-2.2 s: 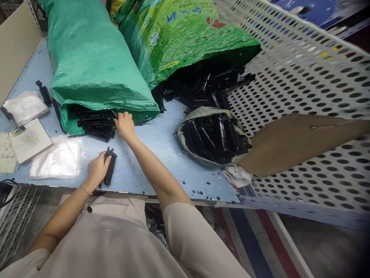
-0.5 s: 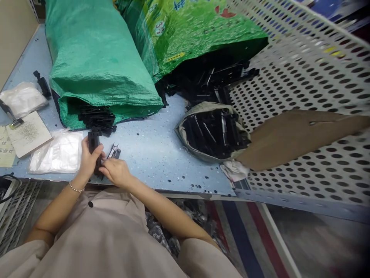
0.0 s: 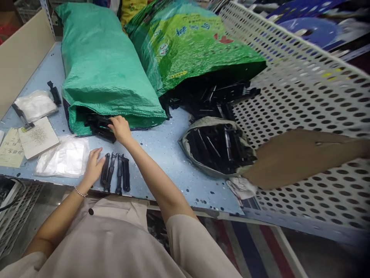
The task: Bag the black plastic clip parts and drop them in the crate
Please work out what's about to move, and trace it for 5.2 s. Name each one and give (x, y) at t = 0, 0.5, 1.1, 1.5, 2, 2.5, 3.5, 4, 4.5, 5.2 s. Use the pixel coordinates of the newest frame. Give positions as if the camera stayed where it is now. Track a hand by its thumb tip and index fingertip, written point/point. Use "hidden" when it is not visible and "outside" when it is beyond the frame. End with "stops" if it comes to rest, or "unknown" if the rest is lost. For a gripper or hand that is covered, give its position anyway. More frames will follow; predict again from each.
bunch of black plastic clip parts: (104, 130) (104, 143) (103, 148) (111, 145) (111, 138) (107, 136) (109, 149) (102, 166) (97, 178) (93, 157)
black plastic clip parts: hidden hidden hidden (98, 133) (98, 133) (98, 133) (98, 133) (100, 138) (101, 148) (108, 161)
left hand: (104, 156)/(103, 148) (109, 150)/(107, 140) (107, 155)/(106, 140) (111, 160)/(104, 141) (87, 120)/(113, 114) (86, 119)/(116, 128) (114, 145)/(114, 140) unknown
right hand: (109, 125)/(107, 120) (116, 141)/(115, 141) (113, 148)/(113, 145) (119, 138)/(121, 142) (109, 147)/(111, 158) (110, 149)/(110, 160) (109, 159)/(108, 170) (107, 144)/(105, 149) (108, 144)/(101, 153) (99, 170)/(103, 170)

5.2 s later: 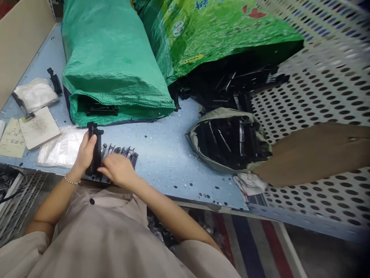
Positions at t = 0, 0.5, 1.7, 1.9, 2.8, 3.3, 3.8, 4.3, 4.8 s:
black plastic clip parts: (120, 152) (128, 164) (143, 160) stops
bunch of black plastic clip parts: (94, 149) (104, 155) (101, 148) (96, 146) (92, 150) (102, 164) (100, 175) (98, 185) (109, 140)
black plastic clip parts: (109, 153) (117, 163) (122, 165) (122, 165) (122, 165) (122, 165) (124, 160) (127, 159) (127, 159)
left hand: (96, 136)/(99, 132) (105, 145)/(103, 140) (104, 138)/(103, 137) (99, 135)/(99, 136) (96, 141)/(98, 138) (107, 149)/(110, 156) unknown
right hand: (101, 162)/(105, 162) (130, 163)/(121, 159) (106, 130)/(107, 132) (104, 135)/(104, 143) (100, 172)/(102, 176) (103, 187)/(111, 183) (116, 161)/(118, 165) (120, 171)/(109, 163) (108, 157)/(106, 151)

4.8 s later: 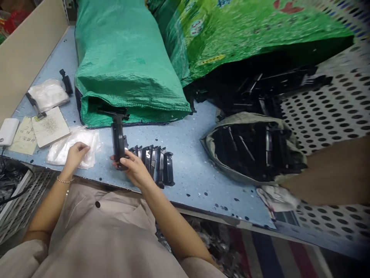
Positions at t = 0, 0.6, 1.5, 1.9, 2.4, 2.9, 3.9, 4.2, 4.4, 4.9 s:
bunch of black plastic clip parts: (119, 141) (91, 161) hidden hidden hidden hidden hidden hidden hidden hidden
black plastic clip parts: (126, 147) (126, 147) (126, 147) (126, 147) (115, 146) (99, 159) (200, 210) (227, 268) hidden hidden
black plastic clip parts: (140, 157) (140, 157) (140, 157) (140, 157) (140, 157) (140, 157) (140, 157) (140, 157) (140, 157) (130, 166)
clear plastic bag: hidden hidden (75, 146) (77, 147) (77, 148) (77, 150) (193, 208) (222, 267) hidden hidden
left hand: (89, 147)/(88, 149) (76, 150)/(80, 136) (92, 153)/(89, 147) (85, 149)/(85, 150) (80, 148)/(77, 147) (73, 150)/(78, 146) (118, 186)/(127, 179) (88, 154)/(85, 149) (84, 151)/(82, 154) (78, 150)/(81, 147)
right hand: (118, 158)/(115, 152) (102, 167)/(96, 169) unknown

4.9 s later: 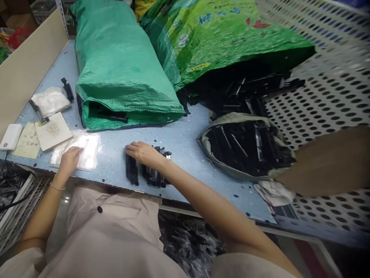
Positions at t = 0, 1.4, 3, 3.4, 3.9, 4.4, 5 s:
black plastic clip parts: (153, 175) (153, 175) (134, 164) (97, 143) (86, 142) (103, 154) (98, 155)
black plastic clip parts: (132, 165) (112, 153) hidden hidden hidden hidden hidden
clear plastic bag: (80, 151) (96, 149) hidden hidden hidden hidden hidden
clear plastic bag: hidden hidden (78, 150) (77, 151) (78, 152) (80, 152) (94, 153)
left hand: (80, 153)/(84, 150) (91, 166)/(99, 156) (88, 157)/(87, 156) (84, 151)/(83, 152) (81, 151)/(79, 153) (77, 155)/(82, 148) (87, 166)/(94, 151)
right hand: (130, 153)/(125, 154) (114, 164)/(113, 166) (140, 154)/(135, 154) (96, 152)/(92, 153) (90, 151)/(89, 152) (105, 164)/(102, 162) (101, 166)/(101, 159)

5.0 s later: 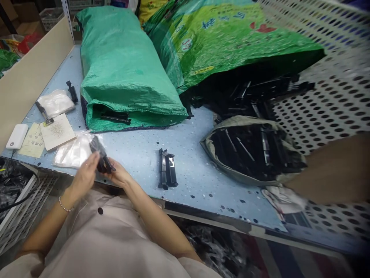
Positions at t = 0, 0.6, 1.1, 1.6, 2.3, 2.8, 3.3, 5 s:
black plastic clip parts: (167, 169) (167, 169) (167, 169) (104, 151) (109, 149) (110, 153) (135, 159) hidden
clear plastic bag: hidden (81, 149) (82, 149) (78, 150) (82, 151) (83, 152) (116, 171) hidden
left hand: (90, 166)/(97, 151) (104, 158)/(99, 154) (93, 152)/(92, 153) (94, 153)/(91, 152) (92, 154)/(90, 152) (89, 154)/(89, 153) (100, 164)/(109, 162) (122, 123)/(122, 114)

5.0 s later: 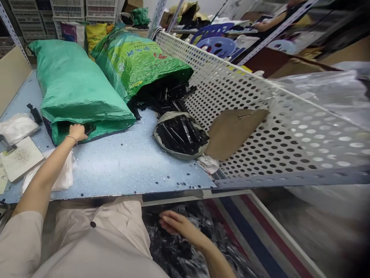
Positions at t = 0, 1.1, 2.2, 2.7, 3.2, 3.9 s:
handful of black plastic clip parts: (86, 129) (85, 160) (74, 158) (66, 159) (67, 161) (72, 146)
left hand: (88, 136)/(87, 128) (89, 160)/(78, 151) (78, 152)/(82, 152) (68, 151)/(71, 150) (68, 154)/(74, 156) (69, 147)/(72, 143)
right hand: (162, 216)/(162, 221) (92, 175)/(96, 181) (85, 151)/(84, 149) (76, 161)/(82, 164) (75, 143)/(79, 148) (82, 155)/(77, 145)

